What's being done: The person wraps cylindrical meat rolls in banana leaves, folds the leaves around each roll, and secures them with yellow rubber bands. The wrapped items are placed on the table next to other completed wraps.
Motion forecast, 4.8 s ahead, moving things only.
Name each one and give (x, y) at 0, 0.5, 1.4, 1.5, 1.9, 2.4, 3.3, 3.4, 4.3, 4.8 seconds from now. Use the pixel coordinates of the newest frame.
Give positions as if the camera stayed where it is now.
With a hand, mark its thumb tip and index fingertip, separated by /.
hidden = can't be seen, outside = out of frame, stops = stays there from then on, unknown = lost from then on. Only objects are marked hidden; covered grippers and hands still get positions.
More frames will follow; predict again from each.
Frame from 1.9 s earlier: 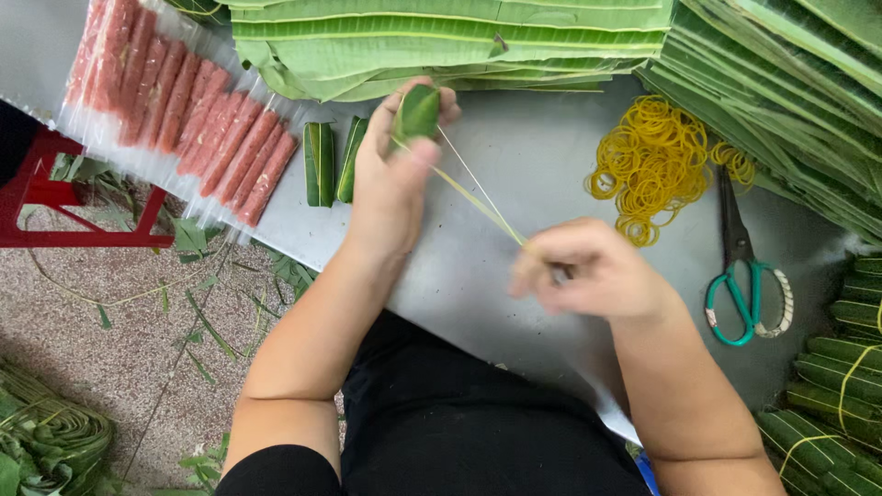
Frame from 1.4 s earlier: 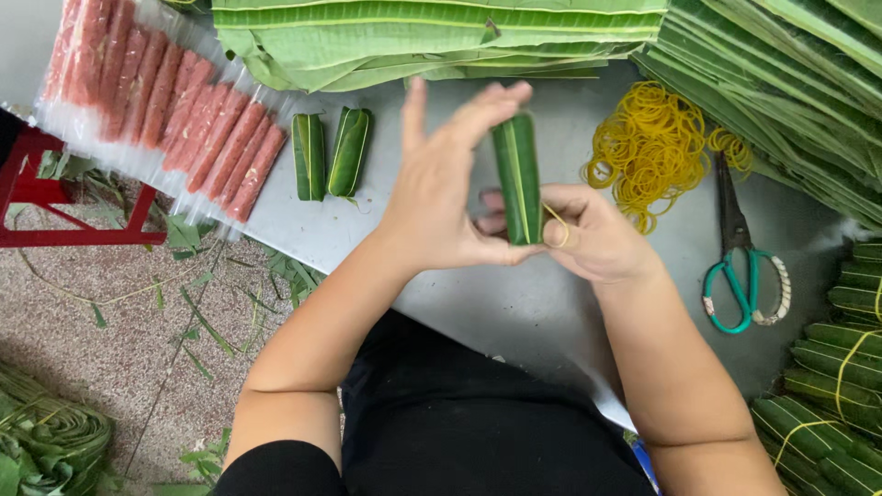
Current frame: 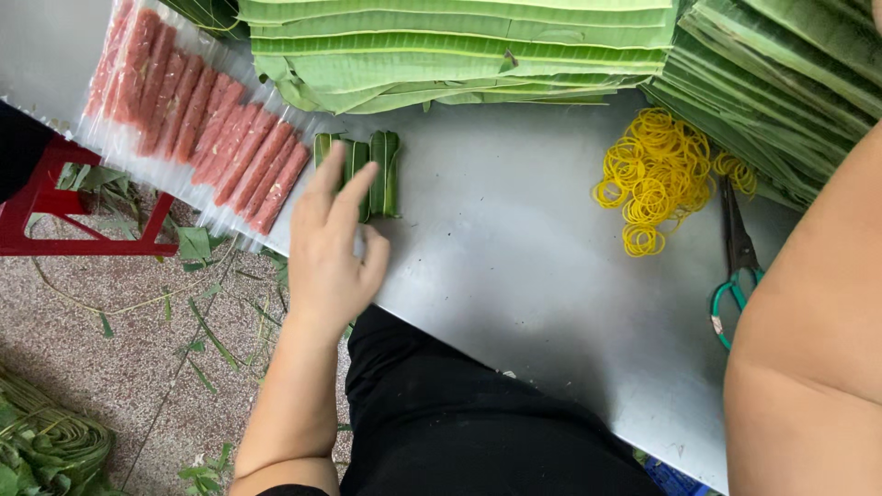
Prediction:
stack of dark banana leaves: hidden (775, 54) (539, 102) (525, 117) (553, 135) (589, 195) (539, 122) (531, 130) (470, 145) (412, 135)
left hand: (369, 230)/(369, 165) (439, 191)/(448, 130) (408, 179)/(432, 129) (399, 173)/(425, 133) (437, 185)/(444, 162) (408, 267)/(408, 232) (434, 199)/(442, 176) (422, 188)/(433, 168) (425, 192)/(427, 169) (360, 163)/(367, 134)

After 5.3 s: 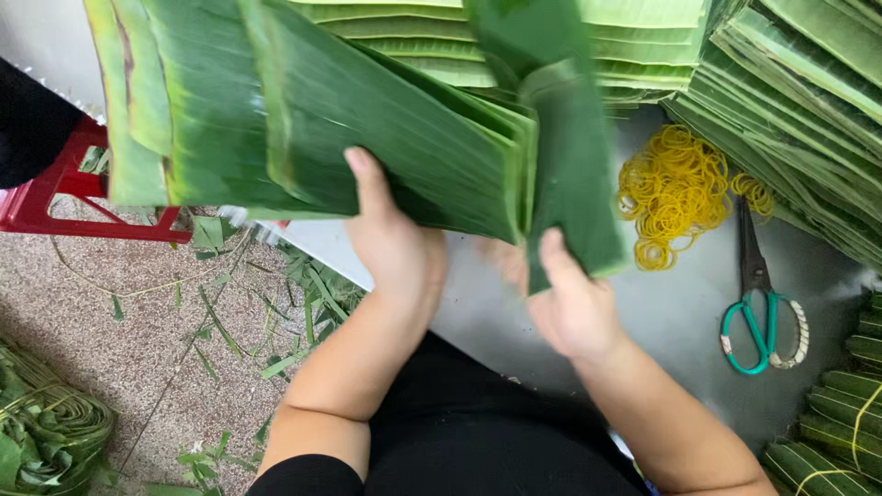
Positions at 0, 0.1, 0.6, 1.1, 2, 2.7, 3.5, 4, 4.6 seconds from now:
stack of dark banana leaves: (338, 124) (332, 124) (181, 122) (538, 227) (559, 163) stops
dark banana leaf wrapper: hidden hidden hidden hidden (143, 209) (374, 223) (450, 193) (493, 308) (527, 270)
left hand: (347, 154)/(358, 120) (358, 159)/(369, 127) (234, 119)/(251, 93) (513, 245)/(457, 169) (69, 233)/(76, 170) (417, 282)/(441, 247) (443, 280)/(477, 234) (503, 286)/(512, 284) (466, 266)/(458, 235)
right hand: (557, 239)/(536, 218) (527, 254)/(519, 256) (651, 230)/(628, 222) (832, 308)/(847, 353) (674, 279)/(634, 289) (569, 300)/(571, 290) (549, 287)/(583, 216) (514, 346)/(517, 292) (556, 296)/(551, 278)

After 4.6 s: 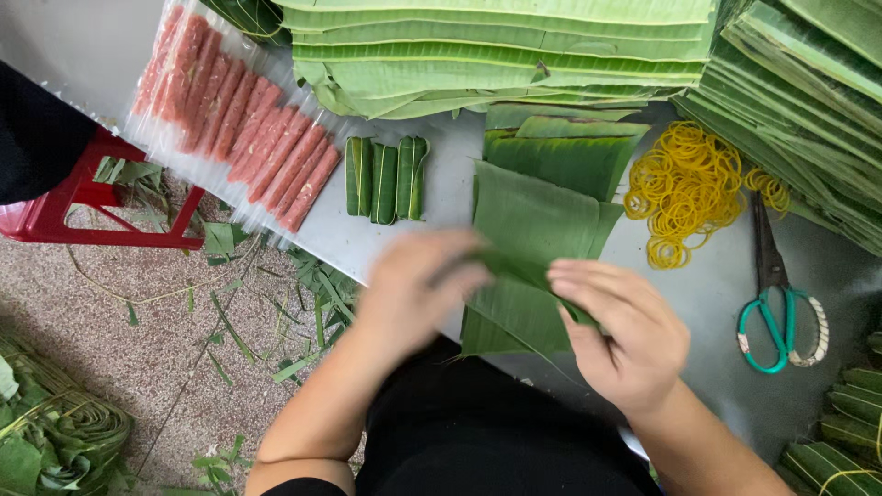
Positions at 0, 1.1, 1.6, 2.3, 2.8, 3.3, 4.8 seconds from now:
dark banana leaf wrapper: (531, 276) (533, 256) (533, 256) (536, 244) (533, 238) (528, 254) (530, 185)
pink meat roll in plastic: (310, 189) (510, 280) (530, 285) (540, 266) hidden hidden hidden
left hand: (469, 271)/(461, 241) (469, 267)/(498, 265) (501, 281)/(485, 289) (523, 285)/(527, 261) (504, 304)/(521, 277) (507, 295)/(517, 277) (514, 220)/(527, 157)
right hand: (561, 302)/(555, 284) (554, 299)/(545, 301) (554, 289)/(569, 293) (550, 291)/(552, 267) (548, 269)/(541, 240) (538, 314)/(536, 269) (533, 220)/(541, 175)

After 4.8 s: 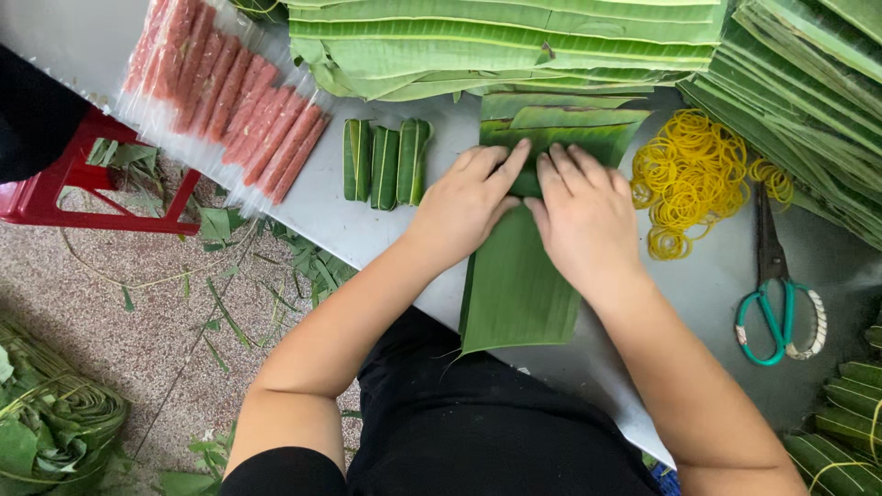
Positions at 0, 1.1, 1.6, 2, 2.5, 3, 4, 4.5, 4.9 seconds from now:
dark banana leaf wrapper: (533, 168) (529, 268) (531, 302) (519, 307) (527, 302) (517, 290) (491, 253) (484, 254) (404, 188)
yellow rubber band: hidden hidden hidden hidden hidden hidden (513, 255) (484, 269) (464, 258)
left hand: (516, 204)/(532, 139) (508, 332)/(511, 209) (518, 319)/(545, 252) (507, 298)/(545, 321) (508, 335)/(541, 251) (527, 334)/(524, 238) (479, 307)/(501, 213) (490, 308)/(482, 195) (443, 247)/(427, 161)
right hand: (535, 204)/(546, 157) (541, 298)/(537, 229) (518, 322)/(514, 287) (505, 310)/(514, 282) (550, 264)/(538, 250) (599, 222)/(595, 210) (522, 272)/(523, 265) (516, 322)/(523, 320) (526, 351)/(501, 327)

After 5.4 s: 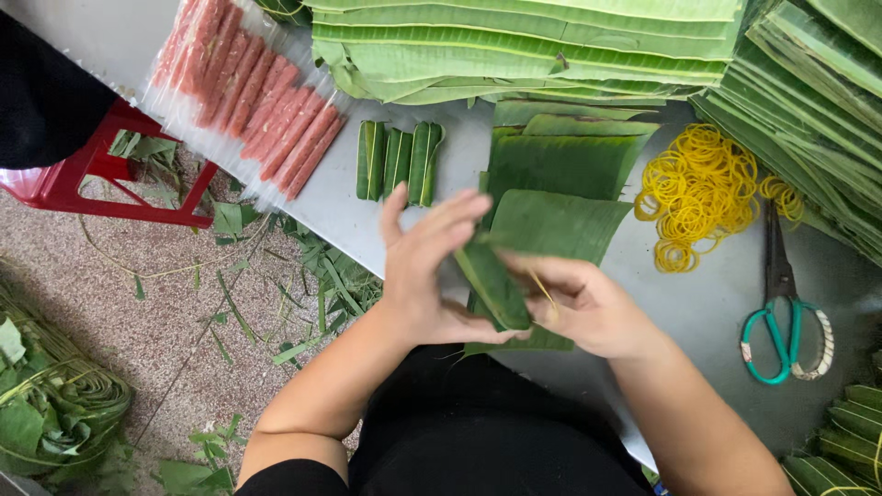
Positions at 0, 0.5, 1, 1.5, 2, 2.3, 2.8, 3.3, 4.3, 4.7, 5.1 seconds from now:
dark banana leaf wrapper: (492, 282) (506, 305) (383, 181) (379, 170) stops
yellow rubber band: (542, 287) (536, 313) hidden hidden hidden hidden hidden hidden hidden hidden hidden
large pale banana leaf: hidden hidden (517, 1) (517, 1) outside (485, 91) (631, 53) (637, 42) stops
pale banana leaf piece: hidden hidden hidden hidden hidden hidden (181, 156) (84, 269) (549, 245) (556, 304) (519, 317)
left hand: (524, 328)/(474, 229) (501, 365)/(524, 243) (398, 236)/(374, 153) (385, 204)/(385, 168) (412, 194)/(431, 172) (276, 116)/(351, 76) (152, 210)/(174, 151) (60, 252)/(73, 226) (447, 200)/(485, 207) (533, 277)/(557, 276) (537, 277)/(549, 283)
right hand: (529, 307)/(502, 259) (547, 274)/(515, 263) (522, 114)/(533, 79) (517, 71)/(549, 13) (545, 2)/outside (589, 133)/(587, 135) (572, 119)/(564, 113) (528, 150)/(563, 54) (568, 307)/(561, 270) (600, 304)/(576, 257) (534, 335)/(529, 302)

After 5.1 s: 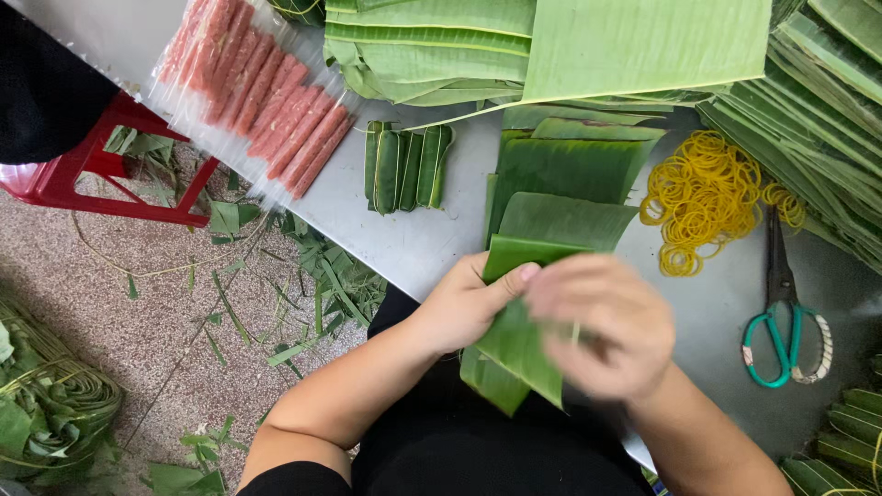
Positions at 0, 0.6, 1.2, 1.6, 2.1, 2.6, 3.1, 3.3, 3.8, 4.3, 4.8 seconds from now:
pale banana leaf piece: (521, 317) (540, 305) (551, 229) (548, 229) (553, 238) (544, 239) (548, 237) (547, 232) (548, 234) (540, 227) (531, 246)
pink meat roll in plastic: (322, 156) (322, 156) (322, 156) (333, 128) (485, 260) (538, 278) (539, 277) (540, 267) hidden hidden hidden
left hand: (539, 277)/(550, 283) (533, 348)/(531, 311) (506, 325)/(499, 290) (332, 142)/(315, 121) (480, 270)/(483, 241) (496, 268)/(498, 268) (507, 310)/(512, 273) (527, 282)/(525, 261) (535, 274)/(536, 251) (503, 329)/(517, 309) (500, 339)/(500, 310)
right hand: (538, 334)/(534, 301) (568, 288)/(565, 273) (528, 294)/(510, 264) (527, 305)/(510, 267) (531, 298)/(530, 253) (577, 288)/(581, 310) (550, 318)/(548, 286) (556, 292)/(556, 270) (554, 277)/(562, 253) (560, 275)/(556, 246) (555, 331)/(547, 264)

